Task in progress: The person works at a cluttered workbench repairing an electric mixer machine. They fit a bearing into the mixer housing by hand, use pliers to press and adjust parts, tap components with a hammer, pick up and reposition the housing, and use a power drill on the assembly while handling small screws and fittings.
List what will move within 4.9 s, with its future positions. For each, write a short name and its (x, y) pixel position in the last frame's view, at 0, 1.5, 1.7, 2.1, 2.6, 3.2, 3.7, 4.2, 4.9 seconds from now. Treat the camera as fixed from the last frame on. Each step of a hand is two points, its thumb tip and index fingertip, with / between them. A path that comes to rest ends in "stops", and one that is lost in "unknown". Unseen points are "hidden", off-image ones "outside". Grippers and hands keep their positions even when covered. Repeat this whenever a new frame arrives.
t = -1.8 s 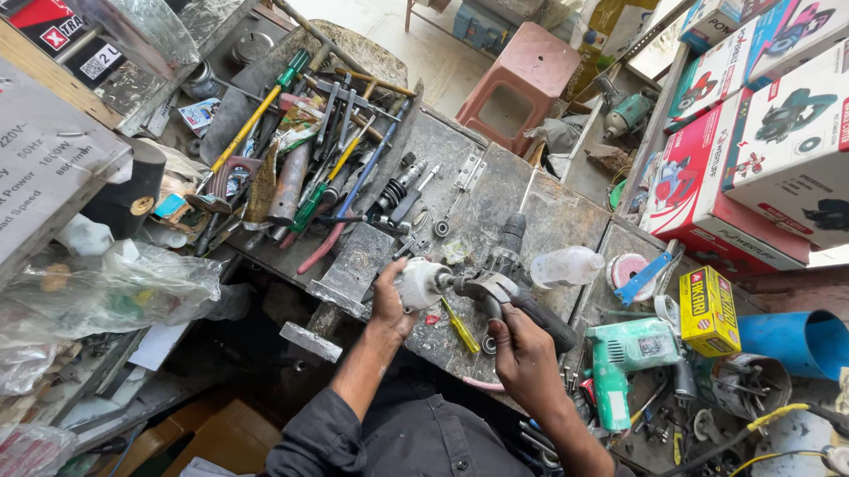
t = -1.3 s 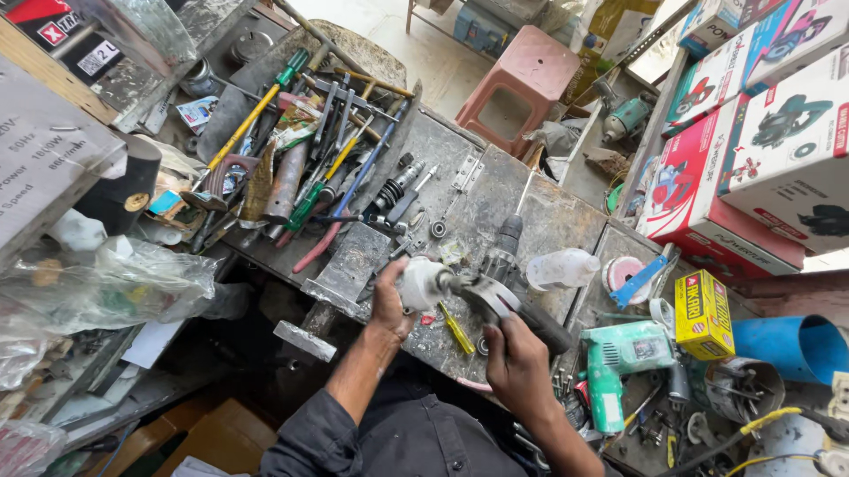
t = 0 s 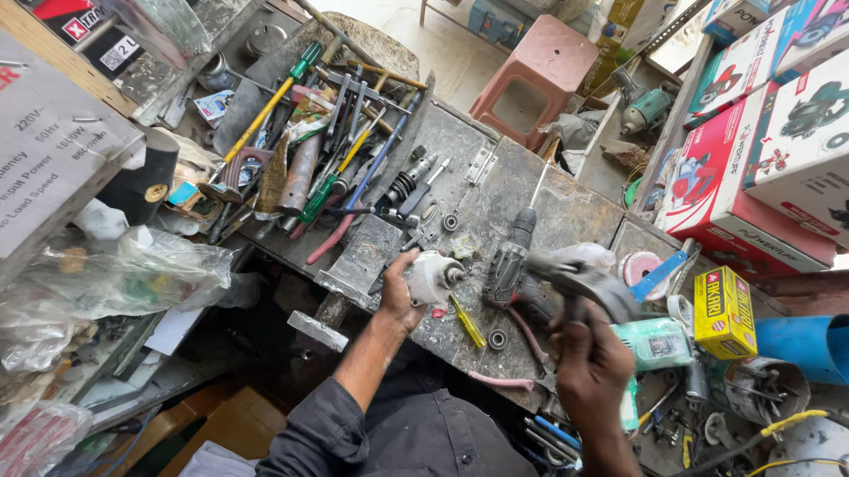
steel claw hammer: (577, 313) (507, 313) (546, 325) (502, 319) (502, 309) (496, 315) (499, 312) (507, 312) (515, 308)
right hand: (572, 322)/(558, 317) (508, 323)/(507, 318) (551, 342)/(540, 347) (504, 328)/(507, 330) (503, 323)/(505, 308) (499, 322)/(497, 319) (507, 325)/(507, 329) (513, 325)/(512, 309) (514, 317)/(514, 297)

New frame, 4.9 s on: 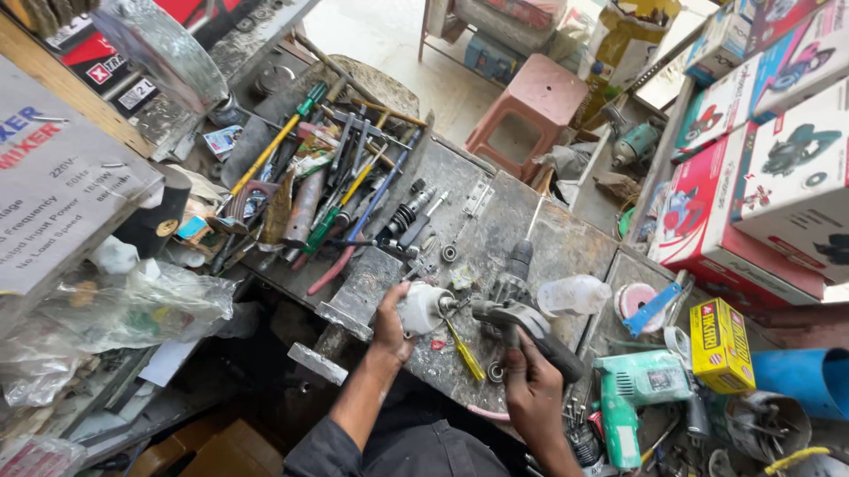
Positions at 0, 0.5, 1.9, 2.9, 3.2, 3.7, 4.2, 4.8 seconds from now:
silver metal gear housing: (424, 307) (431, 304) (379, 285) (380, 287) (382, 287) stops
steel claw hammer: (513, 339) (518, 293) (467, 258) stops
dark round toothed gear: hidden hidden (455, 292) (455, 292) (456, 292) (457, 294) (466, 302) (480, 336)
left hand: (407, 276)/(432, 271) (432, 322)/(418, 265) (405, 317)/(367, 253) (406, 319)/(366, 249) (413, 323)/(369, 250) (415, 321)/(372, 252) stops
right hand: (512, 349)/(512, 328) (508, 315)/(531, 278) (450, 290)/(450, 257) (478, 270)/(480, 248) (458, 302)/(456, 271) (458, 309)/(460, 273) (482, 304)/(464, 282) (508, 339)/(469, 320)

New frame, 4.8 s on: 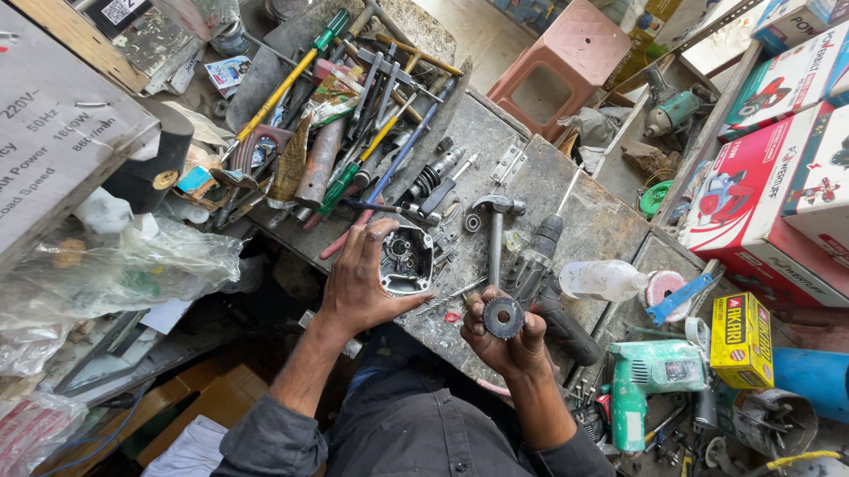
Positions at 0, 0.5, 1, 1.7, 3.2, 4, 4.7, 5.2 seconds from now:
dark round toothed gear: (503, 317) (470, 299) (459, 280) (447, 280) (402, 243) (398, 251) (400, 249) (387, 244)
left hand: (429, 299)/(395, 222) (429, 298)/(393, 221) (432, 295)/(403, 231) (430, 298)/(400, 224) (434, 288)/(396, 213) (433, 289)/(389, 212) (432, 294)/(390, 214) (413, 291)/(377, 213)
right hand: (530, 321)/(489, 297) (489, 309)/(472, 277) (457, 299)/(463, 262) (442, 300)/(474, 240) (404, 262)/(406, 218) (399, 263)/(396, 208) (404, 254)/(407, 195) (495, 222)/(509, 196)

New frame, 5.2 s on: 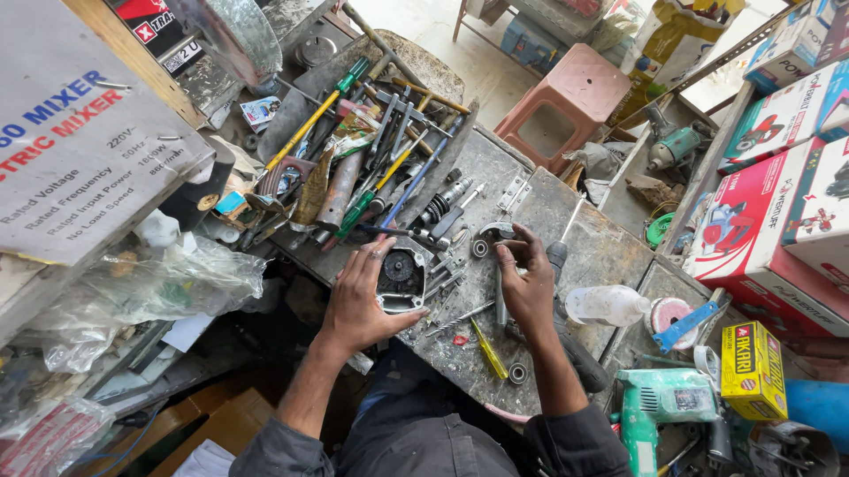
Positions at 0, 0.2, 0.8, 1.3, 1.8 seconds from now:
right hand: (502, 248)/(515, 224) (492, 246)/(502, 224) (447, 205)/(452, 184) (406, 155)/(417, 152) (406, 157)/(416, 147)

